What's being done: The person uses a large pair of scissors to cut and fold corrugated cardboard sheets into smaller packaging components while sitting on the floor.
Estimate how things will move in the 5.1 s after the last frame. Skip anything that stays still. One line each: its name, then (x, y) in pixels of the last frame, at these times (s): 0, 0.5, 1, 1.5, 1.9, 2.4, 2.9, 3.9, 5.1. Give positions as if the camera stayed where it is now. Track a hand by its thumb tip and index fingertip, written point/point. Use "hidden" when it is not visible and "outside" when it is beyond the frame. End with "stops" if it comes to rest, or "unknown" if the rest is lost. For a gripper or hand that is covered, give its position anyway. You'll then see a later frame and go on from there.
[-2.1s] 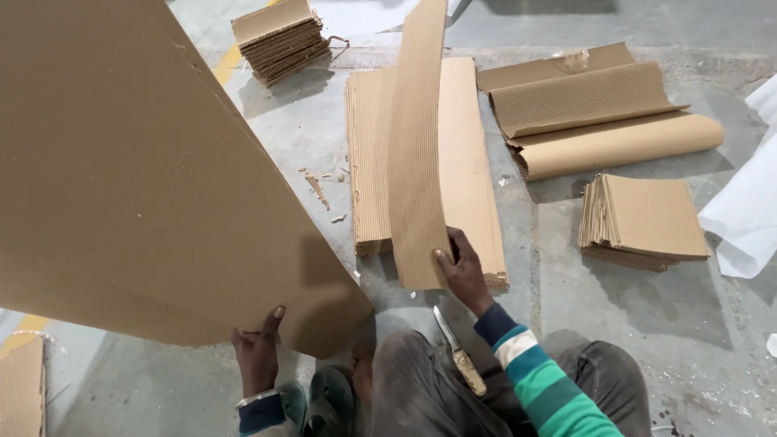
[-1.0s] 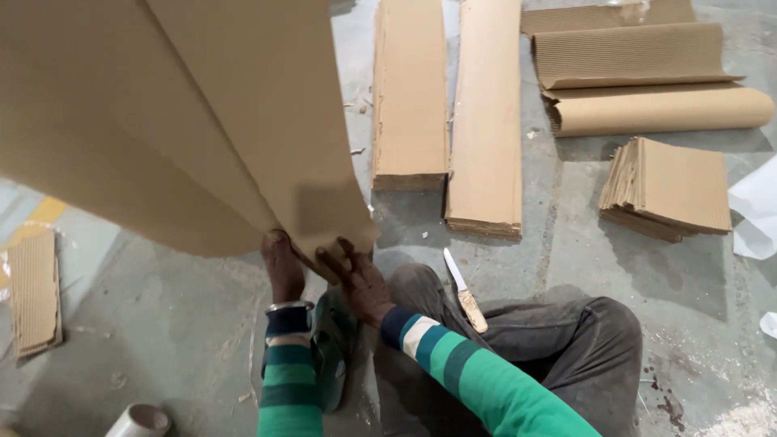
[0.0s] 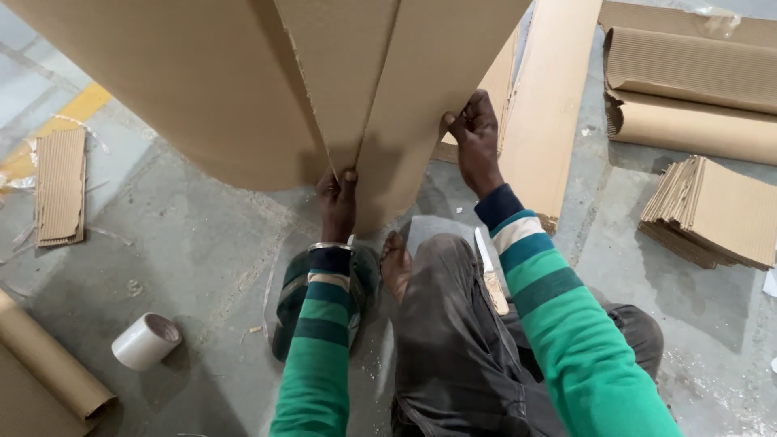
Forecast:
bundle of long corrugated cardboard strips: (388, 85) (387, 96) (380, 98) (383, 96) (388, 88) (403, 64) (510, 84) (492, 259) (446, 251)
left hand: (353, 170)/(355, 176) (353, 171)/(352, 175) (368, 174)/(362, 164) (373, 173)/(357, 161) (371, 176)/(363, 166) (376, 181)/(371, 173) (388, 194)/(379, 183) (411, 250)/(393, 241) (464, 256)/(456, 248)
right hand: (447, 111)/(457, 101) (430, 140)/(437, 123) (416, 151)/(433, 114) (412, 169)/(423, 131) (405, 175)/(421, 132) (408, 180)/(422, 141) (489, 199)/(524, 161) (563, 280)/(560, 262) (762, 160)/outside

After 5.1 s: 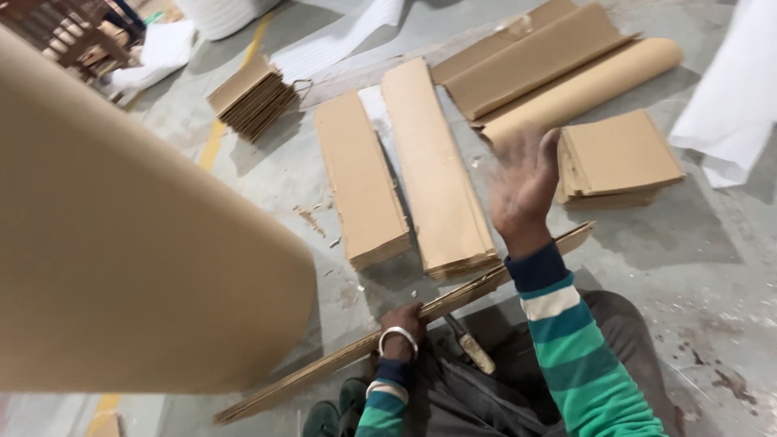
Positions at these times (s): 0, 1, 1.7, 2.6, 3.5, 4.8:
bundle of long corrugated cardboard strips: (413, 322) (393, 321) (389, 322) (385, 325) (409, 311) (374, 333)
right hand: (512, 145)/(562, 121) (428, 299)/(413, 272) (437, 302)/(429, 285) (446, 300)/(432, 289) (450, 305)/(440, 291) (450, 301)/(449, 273)

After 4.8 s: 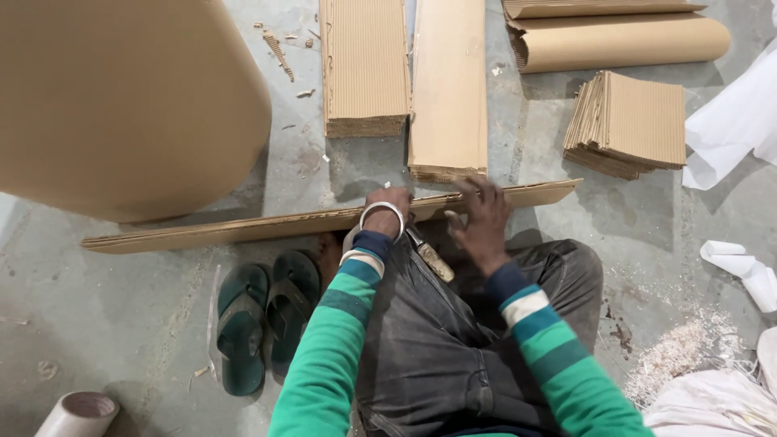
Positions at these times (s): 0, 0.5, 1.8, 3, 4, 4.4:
bundle of long corrugated cardboard strips: (340, 220) (334, 218) (321, 224) (311, 228) stops
knife with a pale handle: (425, 251) (425, 251) (424, 259) (441, 229) (438, 222) (439, 222)
left hand: (410, 214)/(405, 205) (415, 215)/(412, 205) (413, 221)/(406, 209) (420, 226)/(400, 212) (428, 216)/(406, 209) (430, 217)/(405, 213)
right hand: (444, 209)/(456, 180) (449, 208)/(445, 192) (443, 274)/(445, 258) (449, 242)/(442, 242) (437, 245)/(445, 223) (437, 244)/(443, 224)

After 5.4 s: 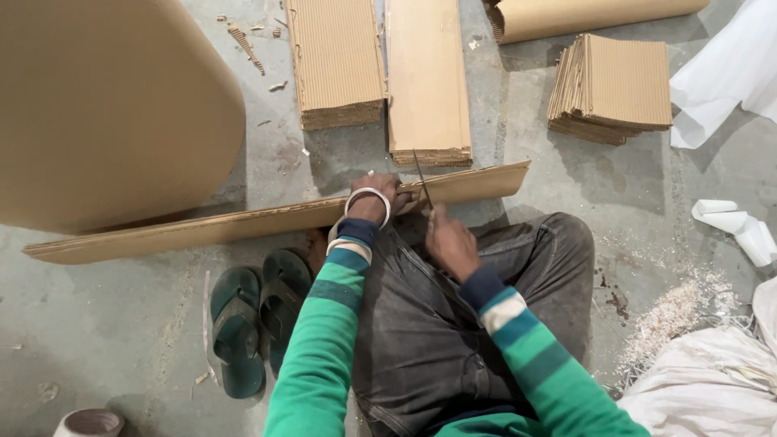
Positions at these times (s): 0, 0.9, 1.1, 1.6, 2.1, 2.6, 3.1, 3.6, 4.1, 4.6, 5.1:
bundle of long corrugated cardboard strips: (291, 218) (286, 217) (290, 218) (290, 219) (292, 223) (291, 220) (289, 221) (281, 221) (280, 221) (271, 219) (235, 224)
knife with a pale handle: (429, 200) (420, 190) (421, 197) (422, 203) (418, 201) (423, 215) (419, 205) (416, 205) (424, 225) (422, 216) (425, 226)
left hand: (412, 196)/(394, 190) (409, 202)/(393, 196) (415, 198)/(394, 193) (415, 198)/(394, 193) (401, 215)/(384, 200) (393, 204)/(384, 198) (400, 205)/(385, 196) (395, 208)/(384, 198) (400, 209)/(387, 199) (401, 214)/(387, 201) (402, 203)/(389, 195)
right hand: (429, 222)/(437, 215) (424, 212)/(428, 203) (424, 217)/(430, 206) (425, 222)/(430, 217) (421, 220)/(425, 216) (428, 236)/(432, 228) (421, 227)/(427, 225) (417, 231)/(425, 236) (428, 243)/(432, 234) (422, 229)/(423, 220) (432, 247)/(433, 238)

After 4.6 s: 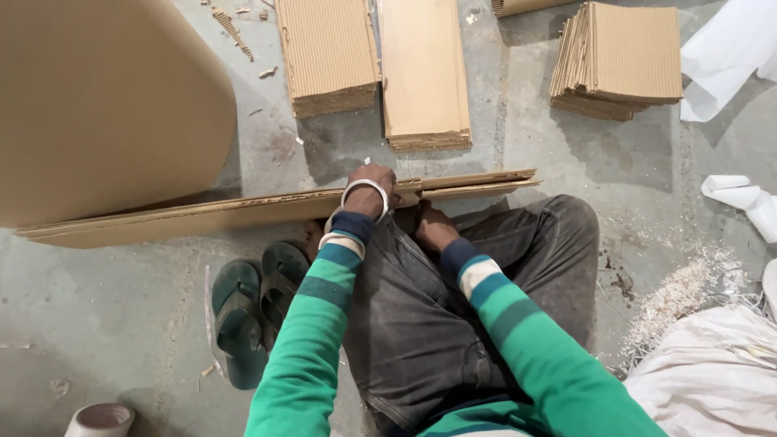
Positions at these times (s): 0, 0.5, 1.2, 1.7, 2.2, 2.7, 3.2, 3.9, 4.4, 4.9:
bundle of long corrugated cardboard strips: (267, 210) (230, 215) (227, 213) (227, 215) (229, 214) (231, 216) (224, 216) (230, 221) stops
knife with a pale handle: (421, 204) (424, 215) (419, 192) (421, 213) (430, 227) (431, 216) (426, 209) (425, 209) (430, 213) (424, 209)
left hand: (399, 203)/(385, 190) (399, 191)/(387, 184) (400, 200)/(389, 191) (388, 188)/(386, 184) (397, 193)/(388, 187) (404, 197)/(394, 189) (400, 199)/(392, 192) (403, 201)/(393, 193) (399, 191)/(390, 187) (398, 202)/(391, 196)
right hand: (421, 218)/(423, 208) (431, 236)/(432, 227) (420, 209)/(424, 201) (421, 233)/(421, 223) (435, 243)/(439, 239) (433, 236)/(436, 226) (420, 223)/(427, 223) (415, 212)/(423, 211) (429, 226)/(434, 223) (425, 215)/(426, 216)

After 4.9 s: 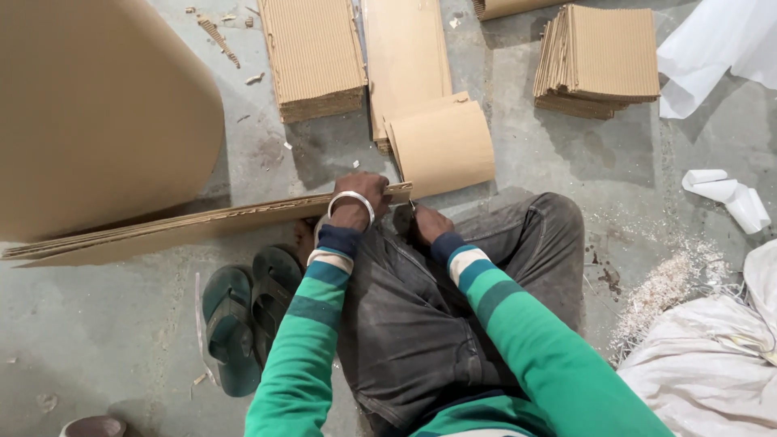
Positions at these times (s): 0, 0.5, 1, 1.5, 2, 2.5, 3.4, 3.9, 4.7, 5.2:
bundle of long corrugated cardboard strips: (212, 226) (218, 228) (193, 252) (193, 294) (136, 311) (110, 302) (258, 35) (299, 41) outside outside
knife with a pale handle: (414, 208) (410, 202) (398, 214) (386, 199) stops
left hand: (388, 201)/(381, 195) (385, 195)/(374, 193) (301, 234)/(309, 214) (305, 314)/(299, 292) (209, 394)/(178, 376) (229, 342)/(227, 308) (284, 151)/(270, 136) (306, 171)/(299, 163) (323, 135)/(264, 120) (400, 181)/(379, 162)
right hand: (415, 213)/(417, 214) (412, 212)/(417, 211) (400, 217)/(420, 197) (315, 231)/(312, 230) (313, 277)/(290, 252) (389, 277)/(366, 252) (341, 132)/(341, 118) (353, 157)/(351, 143) (375, 93)/(375, 75) (366, 45)/(364, 43)

